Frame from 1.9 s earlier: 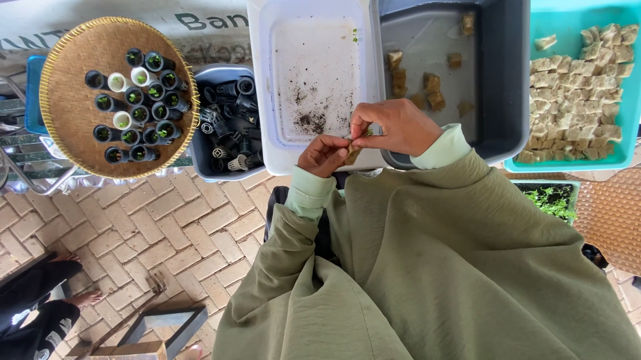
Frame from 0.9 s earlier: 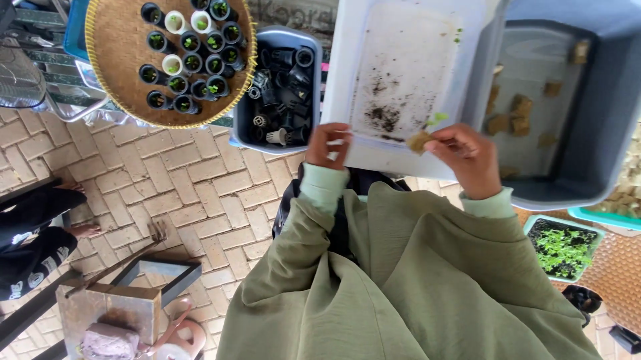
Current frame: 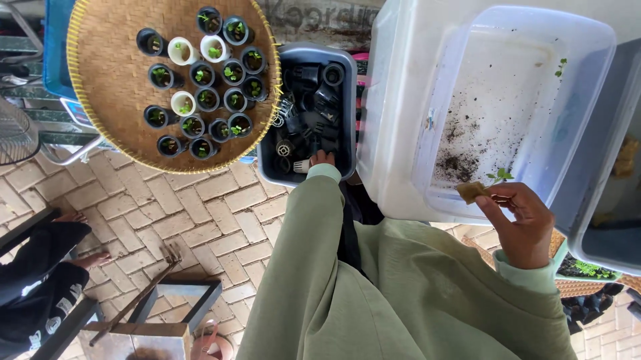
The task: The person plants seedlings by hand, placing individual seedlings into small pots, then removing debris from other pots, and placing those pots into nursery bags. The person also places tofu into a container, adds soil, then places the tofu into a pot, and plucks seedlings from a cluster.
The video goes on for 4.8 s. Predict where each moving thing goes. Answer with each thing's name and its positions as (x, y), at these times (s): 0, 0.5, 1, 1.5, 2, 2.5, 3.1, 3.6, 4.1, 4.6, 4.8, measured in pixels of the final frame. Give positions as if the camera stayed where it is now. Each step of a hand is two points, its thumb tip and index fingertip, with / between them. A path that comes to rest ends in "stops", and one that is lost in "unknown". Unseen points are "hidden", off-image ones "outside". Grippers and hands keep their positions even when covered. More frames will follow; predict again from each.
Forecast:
brown growing cube with seedling: (471, 191) (438, 186) (422, 235) (431, 226) (281, 178) (123, 98) (142, 97) (134, 101) hidden hidden hidden
small black net pot: hidden (338, 167) (407, 231) (422, 229) (282, 178) (123, 99) (141, 98) (134, 102) hidden hidden hidden
left hand: (331, 169)/(331, 153) (345, 176)/(330, 156) (415, 229)/(402, 214) (416, 225)/(413, 212) (288, 182)/(268, 161) (139, 105)/(102, 93) (150, 103)/(116, 107) (166, 99)/(129, 81) (572, 294)/(601, 290) outside outside
right hand: (482, 201)/(489, 191) (450, 193)/(455, 182) (424, 240)/(428, 233) (433, 235)/(435, 233) (296, 221)/(295, 185) (286, 198)/(276, 179) (291, 200)/(285, 183) (372, 255)/(371, 240) outside (592, 357)/(593, 347) (603, 330)/(605, 322)

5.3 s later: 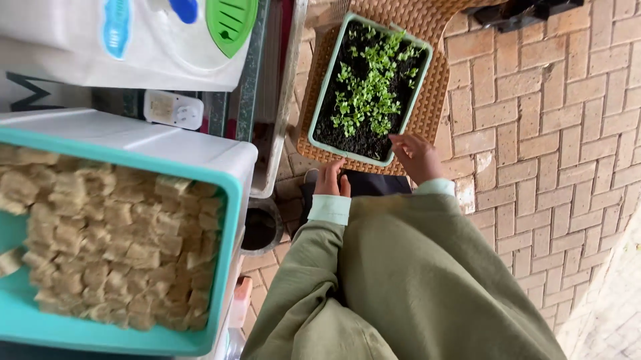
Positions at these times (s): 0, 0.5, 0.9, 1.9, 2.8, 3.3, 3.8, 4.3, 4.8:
bunch of green seedlings: hidden hidden hidden (339, 116) (332, 116) (333, 116) (334, 124) stops
left hand: (343, 174)/(343, 158) (334, 149)/(328, 139) (333, 138)/(326, 127) (340, 123)/(336, 114) (334, 119)/(330, 119) (331, 117)/(328, 119) (327, 121)/(323, 124) (332, 130)/(328, 126) (330, 132)/(322, 127)
right hand: (396, 146)/(392, 139) (357, 121)/(354, 112) (343, 117)/(344, 102) (346, 116)/(346, 109) (354, 110)/(356, 109) (360, 110)/(361, 110) (346, 114)/(347, 115) (338, 123)/(339, 122) (372, 97)/(372, 88)

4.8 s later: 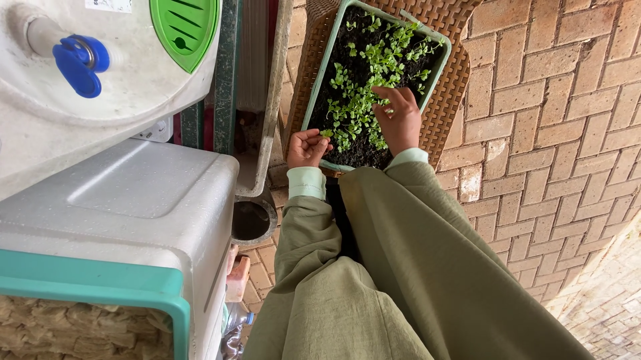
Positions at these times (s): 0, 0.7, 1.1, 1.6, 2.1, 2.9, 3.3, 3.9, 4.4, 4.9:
bunch of green seedlings: (327, 134) (329, 135) (330, 134) (330, 134) (332, 133) (349, 137) (342, 135) (342, 132) (343, 129) (343, 122)
left hand: (325, 139)/(316, 132) (327, 140)/(319, 133) (328, 140)/(320, 134) (327, 140)/(319, 134) (329, 138)/(323, 132) (347, 141)/(342, 137) (339, 141)/(333, 137) (339, 139)/(333, 134) (339, 135)/(333, 131) (338, 127)/(332, 123)
right hand: (378, 102)/(378, 90) (374, 94)/(377, 94) (379, 103)/(372, 98) (372, 105)/(375, 101) (379, 99)/(382, 100) (355, 141)/(360, 135) (390, 84)/(392, 72) (383, 73)/(386, 63) (383, 67)/(388, 65) (379, 112)/(380, 109)

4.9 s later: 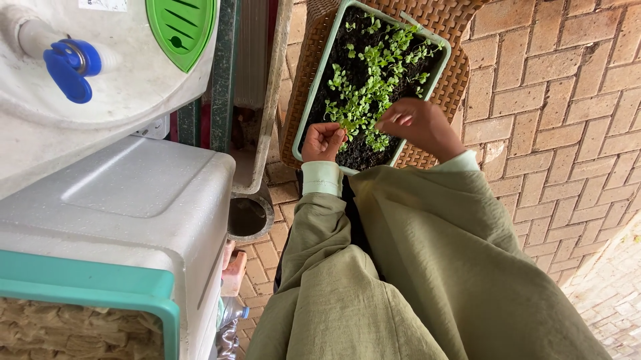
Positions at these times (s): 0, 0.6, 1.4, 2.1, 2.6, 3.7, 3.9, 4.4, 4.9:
bunch of green seedlings: (347, 126) (353, 127) (352, 127) (353, 127) (353, 127) (350, 130) (350, 130) (338, 119) (335, 120)
right hand: (383, 118)/(385, 115) (360, 127)/(365, 123) (402, 58)/(399, 48) (407, 63)/(405, 52) (403, 66)/(406, 62) (372, 80)/(373, 68) (376, 79)/(379, 75) (371, 116)/(380, 117) (391, 116)/(398, 115)

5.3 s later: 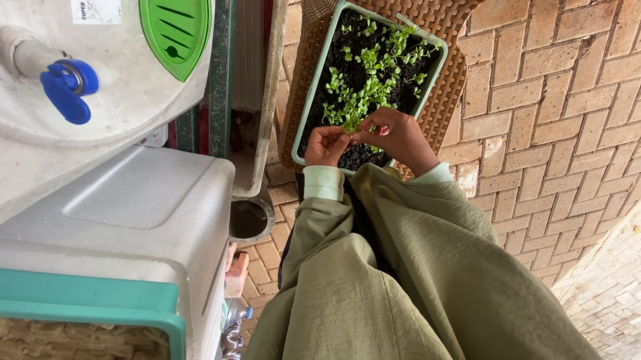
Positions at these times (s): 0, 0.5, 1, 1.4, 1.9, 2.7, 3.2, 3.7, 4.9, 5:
bunch of green seedlings: (350, 126) (346, 122) (337, 119) (337, 118) (337, 119) (329, 127) (336, 140) (339, 144) (317, 150) (318, 150)
left hand: (345, 135)/(337, 129) (346, 133)/(336, 128) (336, 131)/(328, 128) (335, 130)/(327, 126) (337, 130)/(329, 127) (326, 138)/(318, 135) (337, 154)/(328, 147) (339, 155)/(323, 148) (318, 162)/(301, 159) (318, 163)/(301, 159)
right hand: (355, 138)/(359, 131) (369, 88)/(374, 82) (374, 41)/(387, 22) (374, 34)/(379, 32) (388, 29)/(395, 30) (353, 130)/(357, 127) (344, 150)/(352, 149) (347, 158)/(347, 146) (371, 138)/(366, 133) (369, 133)/(359, 128)

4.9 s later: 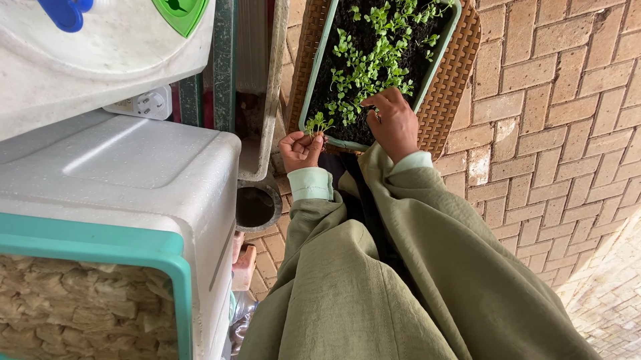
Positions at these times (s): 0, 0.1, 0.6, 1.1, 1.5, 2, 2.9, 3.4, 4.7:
bunch of green seedlings: (317, 125) (318, 125) (317, 127) (316, 128) (315, 129) (316, 129) (320, 129) (320, 127) (333, 126)
left hand: (319, 138)/(301, 135) (318, 139)/(301, 135) (318, 141)/(301, 137) (316, 142)/(299, 138) (315, 142)/(299, 139) (316, 142)/(298, 139) (320, 142)/(303, 138) (321, 139)/(304, 135) (332, 137)/(317, 130)
right hand: (372, 110)/(367, 105) (370, 106)/(359, 100) (370, 107)/(362, 100) (370, 99)/(363, 86) (376, 93)/(370, 91) (375, 99)/(366, 99) (357, 104)/(360, 99) (361, 105)/(364, 105) (348, 137)/(353, 132)

